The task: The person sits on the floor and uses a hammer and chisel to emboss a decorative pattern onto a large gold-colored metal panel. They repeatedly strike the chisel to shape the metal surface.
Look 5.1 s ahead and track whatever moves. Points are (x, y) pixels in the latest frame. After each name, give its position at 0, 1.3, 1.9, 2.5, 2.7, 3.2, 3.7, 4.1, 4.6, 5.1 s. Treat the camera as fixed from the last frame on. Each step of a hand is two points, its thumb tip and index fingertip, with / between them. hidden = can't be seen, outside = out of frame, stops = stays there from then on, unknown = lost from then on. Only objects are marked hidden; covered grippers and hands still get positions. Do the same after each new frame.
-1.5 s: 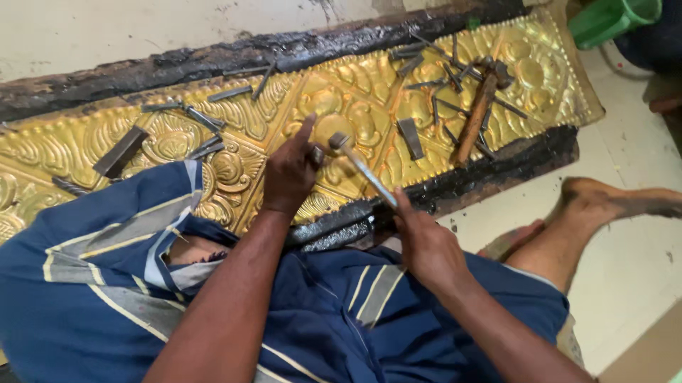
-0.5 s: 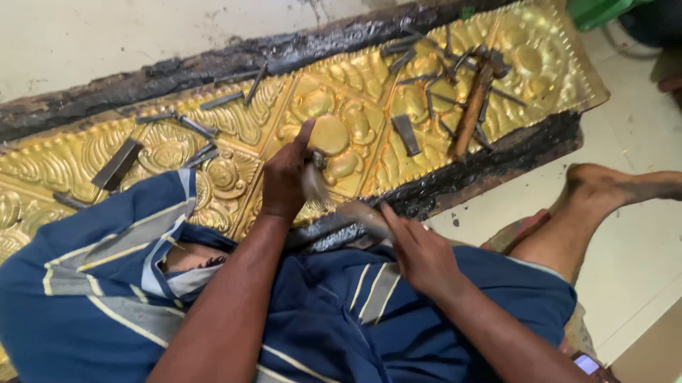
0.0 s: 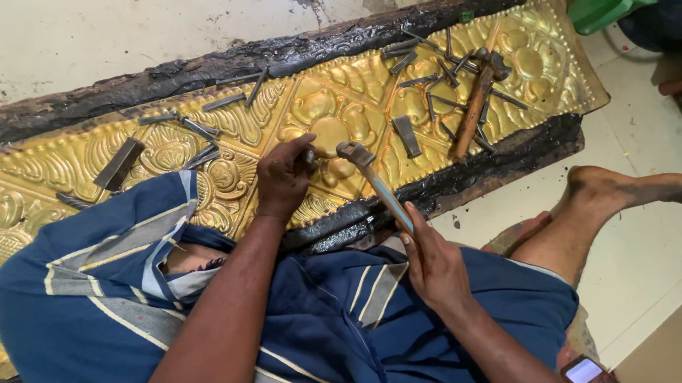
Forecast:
small hammer with light wooden handle: (384, 194) (379, 169) (418, 141) (437, 239) (359, 176) (411, 199) (372, 222) (360, 209) (372, 201) (438, 256)
thick round steel punch: (309, 156) (307, 151) (313, 158) (315, 154) (314, 161) (318, 165) (320, 165) (315, 164) (323, 166) (326, 167)
left hand: (307, 156)/(313, 133) (305, 150)/(307, 123) (312, 157)/(310, 127) (308, 154)/(313, 127) (310, 157)/(314, 132) (315, 163)/(320, 135) (317, 162)/(320, 139) (316, 162)/(319, 146) (320, 162)/(318, 151) (320, 163)/(323, 141)
right hand: (404, 235)/(410, 199) (410, 227)/(420, 187) (438, 212)/(454, 170) (417, 238)/(425, 210) (393, 230)/(396, 192) (423, 256)/(433, 221) (395, 255)/(400, 225) (391, 247)/(395, 210) (394, 247)/(405, 207) (427, 264)/(450, 234)

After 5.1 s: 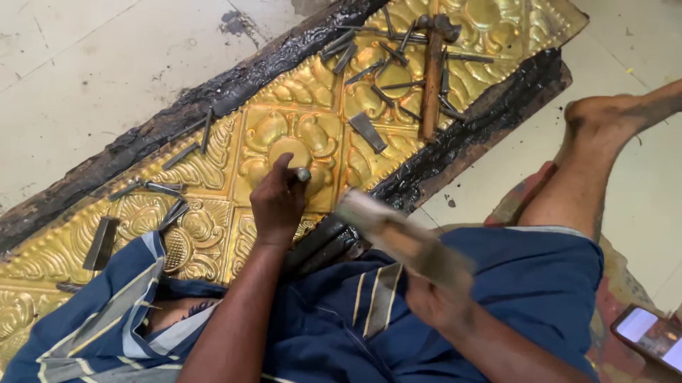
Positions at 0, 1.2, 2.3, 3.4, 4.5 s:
small hammer with light wooden handle: (403, 240) (522, 211) (412, 152) (422, 151) (361, 180)
thick round steel punch: (302, 176) (295, 166) (295, 164) (294, 159) (295, 156)
left hand: (297, 174)/(289, 153) (295, 170)/(295, 137) (294, 167)/(294, 128) (297, 164)/(296, 131) (298, 155)/(300, 117)
right hand: (399, 251)/(405, 216) (427, 237)/(439, 194) (425, 223)/(440, 189) (429, 222)/(438, 189) (393, 221)/(396, 194)

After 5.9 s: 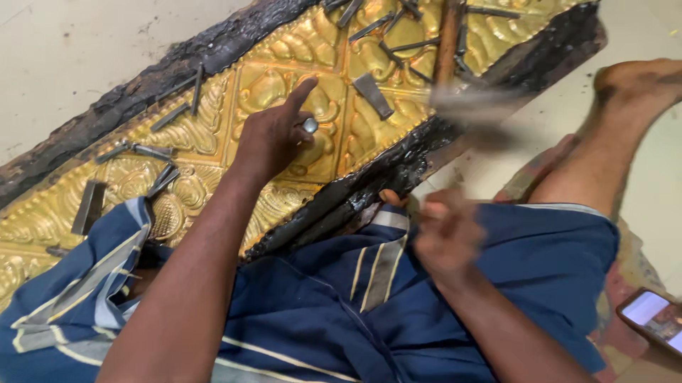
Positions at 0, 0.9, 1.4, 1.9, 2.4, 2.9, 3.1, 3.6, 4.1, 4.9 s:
small hammer with light wooden handle: (467, 154) (413, 133) (354, 178) (369, 190) (367, 165) (453, 214) (358, 127) (358, 210) (372, 226) (365, 210)
heavy hammer with dark brown handle: (448, 45) (448, 45) (448, 45) (448, 45) (448, 45) (448, 45) (448, 45) (448, 45) (448, 45) (476, 14)
thick round steel punch: (308, 127) (303, 128) (294, 143) (297, 144) (288, 142) (234, 131) (243, 129) (244, 96) (251, 101) (251, 101)
left hand: (308, 137)/(309, 83) (298, 139)/(301, 89) (290, 144)/(293, 98) (292, 152)/(299, 117) (285, 144)/(270, 99) (213, 123)/(202, 109) (224, 114)/(213, 103) (229, 104)/(214, 83) (216, 94)/(209, 68) (237, 79)/(232, 63)
right hand: (430, 202)/(435, 181) (425, 199)/(428, 180) (388, 205)/(389, 174) (397, 214)/(399, 188) (392, 209)/(396, 179) (383, 204)/(386, 199) (341, 177)/(342, 173) (369, 233)/(356, 221) (379, 229)/(363, 216) (453, 71)/(496, 31)

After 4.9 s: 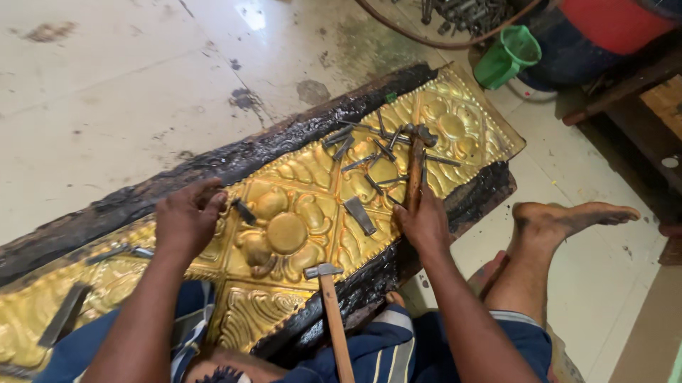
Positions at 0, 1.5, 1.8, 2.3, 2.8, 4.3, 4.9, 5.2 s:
small hammer with light wooden handle: (335, 324) (335, 324) (335, 324) (335, 324) (344, 302) (390, 218) (336, 244) (336, 244)
heavy hammer with dark brown handle: (416, 173) (461, 166) (461, 166) (461, 166) (461, 166) (461, 166) (461, 166) (465, 169)
wide dark flat chisel: (64, 315) (64, 315) (64, 315) (64, 315) (64, 315) (64, 315) (64, 315) (79, 283)
short slim steel punch: hidden hidden (390, 215) (309, 250) (264, 173) hidden (245, 197) (245, 197)
left hand: (222, 197)/(218, 183) (246, 215)/(254, 192) (234, 215)/(235, 215) (306, 259)/(315, 221) (282, 179)/(281, 172) (242, 180)/(244, 167) (101, 274)/(86, 260) (94, 293)/(70, 279)
right hand: (398, 205)/(426, 182) (435, 175)/(443, 177) (414, 217)/(409, 209) (316, 247)/(321, 231) (353, 335)/(355, 325) (426, 227)/(427, 214) (431, 244)/(432, 233) (444, 203)/(467, 192)

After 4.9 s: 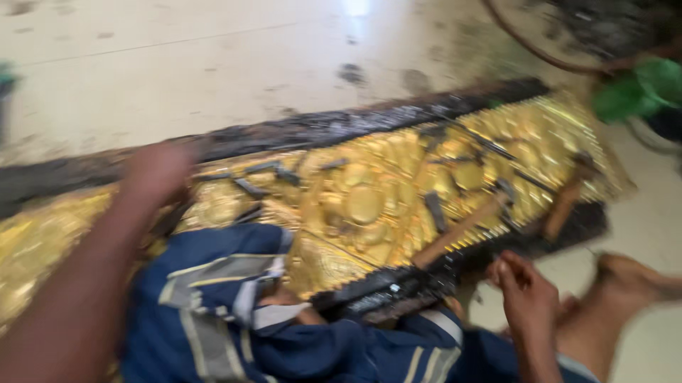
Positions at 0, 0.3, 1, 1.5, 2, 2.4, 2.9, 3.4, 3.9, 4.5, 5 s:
heavy hammer with dark brown handle: (566, 199) (558, 199) (534, 278) (402, 198) (450, 179) (440, 184) (533, 206) (401, 231) (458, 214) (480, 229) (430, 208)
wide dark flat chisel: (170, 218) (185, 201) (362, 168) (364, 178) (368, 184) (371, 183) (365, 201) (363, 203) (377, 199) (372, 175) (371, 181)
left hand: (196, 200)/(186, 185) (184, 215)/(167, 197) (368, 182)/(362, 175) (365, 194)/(368, 177) (366, 196)/(371, 181) (364, 198)/(365, 189) (354, 208)/(363, 194) (352, 214)/(362, 204) (355, 215)/(369, 193) (364, 189)/(365, 183) (364, 195)/(363, 188)
right hand: (502, 264)/(504, 254) (520, 228)/(549, 224) (501, 271)/(499, 263) (416, 210)/(422, 189) (432, 202)/(443, 204) (440, 223)/(451, 217) (478, 240)/(498, 222) (418, 264)/(419, 249) (443, 255)/(463, 235) (455, 259)/(467, 258) (428, 246)/(431, 211)

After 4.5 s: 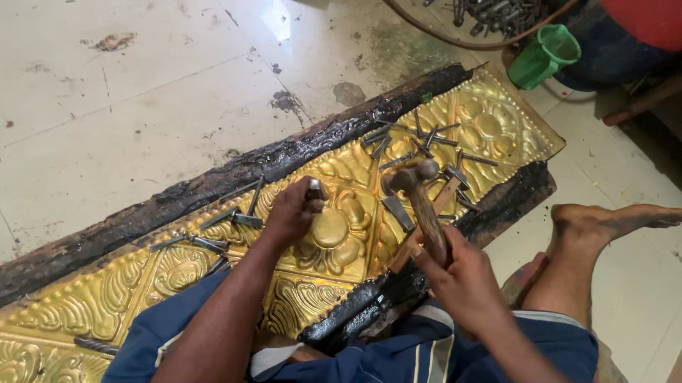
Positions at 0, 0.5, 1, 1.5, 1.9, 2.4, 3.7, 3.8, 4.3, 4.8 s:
heavy hammer with dark brown handle: (424, 216) (378, 209) (433, 165) (478, 157) (513, 148) (453, 215) (427, 234) (516, 249) (383, 248) (409, 236)
wide dark flat chisel: (314, 189) (313, 200) (323, 190) (325, 201) (337, 203) (345, 207) (347, 211) (347, 217) (341, 214) (342, 212)
left hand: (319, 201)/(318, 195) (321, 206)/(318, 200) (324, 215)/(322, 204) (328, 208)/(329, 198) (329, 214)/(332, 207) (339, 217)/(338, 210) (334, 221)/(339, 215) (337, 221)/(338, 218) (338, 217)/(336, 218) (334, 216)/(338, 216)
right hand: (413, 249)/(425, 244) (390, 240)/(385, 207) (432, 209)/(425, 187) (433, 219)/(435, 207) (452, 220)/(456, 201) (426, 240)/(426, 227) (422, 268)/(426, 263) (444, 271)/(450, 275) (393, 280)/(403, 266) (407, 270)/(413, 259)

